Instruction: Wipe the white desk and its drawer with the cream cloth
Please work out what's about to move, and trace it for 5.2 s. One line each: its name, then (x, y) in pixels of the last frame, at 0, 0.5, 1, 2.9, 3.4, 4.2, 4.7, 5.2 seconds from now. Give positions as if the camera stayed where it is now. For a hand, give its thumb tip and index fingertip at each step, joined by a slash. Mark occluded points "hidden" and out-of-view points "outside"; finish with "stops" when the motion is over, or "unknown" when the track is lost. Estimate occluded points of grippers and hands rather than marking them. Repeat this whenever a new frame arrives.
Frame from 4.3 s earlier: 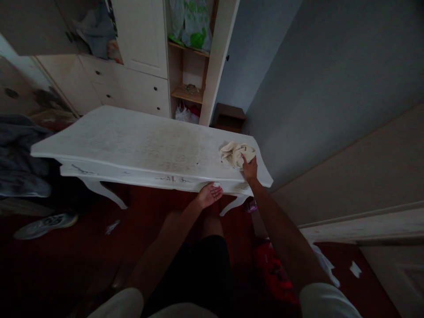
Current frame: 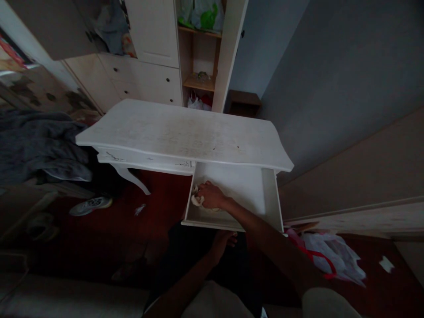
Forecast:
cream cloth: (199, 199) hidden hidden (243, 207) (193, 210) (208, 212) (216, 213) (201, 214)

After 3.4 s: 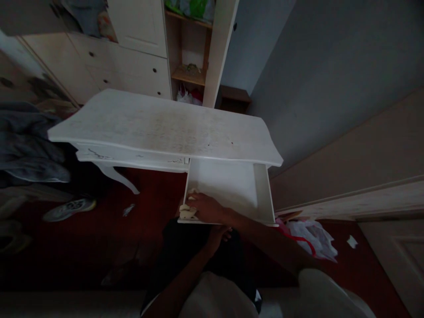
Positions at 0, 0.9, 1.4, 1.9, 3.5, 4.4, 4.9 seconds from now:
cream cloth: (189, 208) (204, 208) (212, 209) (197, 210) (200, 171) (193, 187) (189, 207)

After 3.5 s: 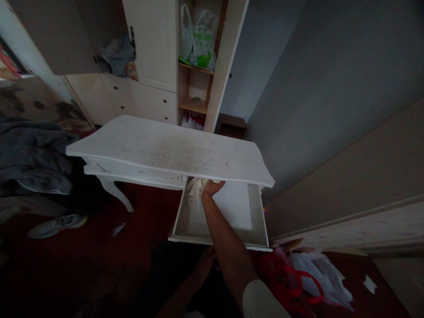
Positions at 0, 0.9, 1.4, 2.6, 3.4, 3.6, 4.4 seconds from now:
cream cloth: (196, 189) (189, 205) (183, 226) (211, 228) (202, 230) (214, 228) (218, 214)
right hand: (207, 176)/(213, 168) (187, 200)/(191, 193) (183, 229)/(184, 209) (228, 242)/(222, 240) (220, 246)/(212, 251) (240, 239)/(232, 237) (204, 229)/(188, 230)

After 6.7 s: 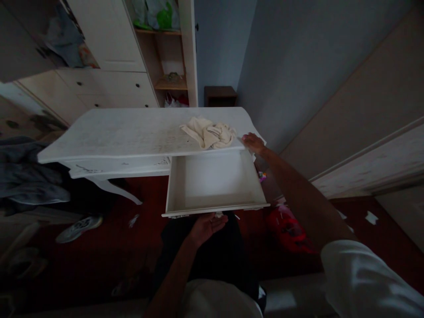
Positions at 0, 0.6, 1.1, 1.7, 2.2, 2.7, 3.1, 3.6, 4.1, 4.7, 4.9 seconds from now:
cream cloth: (209, 133) (209, 133) (209, 133) (209, 133) (209, 133) (209, 133) (200, 134) (197, 138) (184, 167) (197, 171) (201, 172)
white desk drawer: (215, 185) (213, 175) (210, 165) (210, 161) (207, 160) (203, 159) stops
left hand: (215, 214)/(220, 215) (215, 195)/(221, 198) (212, 172)/(213, 173) (212, 161)/(211, 159) (210, 159)/(211, 160) (140, 132)/(145, 136) (142, 136)/(144, 140) stops

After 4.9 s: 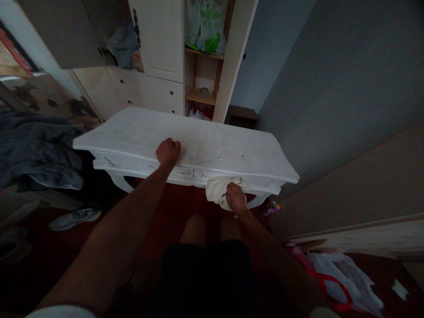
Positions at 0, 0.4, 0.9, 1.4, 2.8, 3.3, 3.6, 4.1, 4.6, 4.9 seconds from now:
cream cloth: (221, 191) (252, 192) (238, 189) (258, 192) (234, 155) (226, 153) (229, 149) (230, 151) (226, 149) (225, 148)
right hand: (228, 192)/(223, 187) (261, 190)/(259, 182) (245, 185)/(241, 177) (269, 192)/(267, 187) (243, 141)/(242, 146) (234, 138)/(234, 144) (239, 136)/(238, 142) (242, 138)/(239, 144) (237, 138)/(235, 137) (234, 151)/(239, 140)

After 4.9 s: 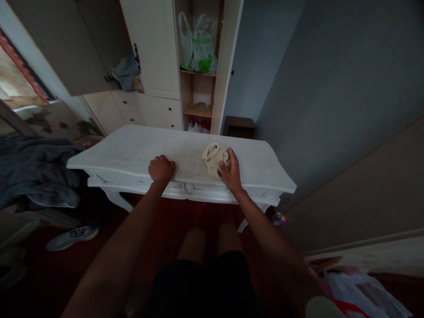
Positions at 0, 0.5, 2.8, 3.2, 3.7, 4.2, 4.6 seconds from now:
cream cloth: (215, 159) (219, 160) (219, 160) (223, 164) (229, 175) (219, 206) (220, 215)
white desk drawer: (227, 192) (229, 191) (230, 228) (233, 229) (234, 231) stops
left hand: (169, 162)/(166, 161) (169, 162)/(166, 161) (187, 157)/(182, 152) (236, 163)/(219, 145) (227, 185)/(228, 165) (226, 222)/(211, 198) (226, 228)/(227, 203)
right hand: (222, 163)/(226, 151) (235, 190)/(226, 196) (228, 258)/(221, 261) (227, 265)/(225, 257) (227, 265)/(225, 257) (231, 264)/(225, 268) (234, 270)/(227, 271)

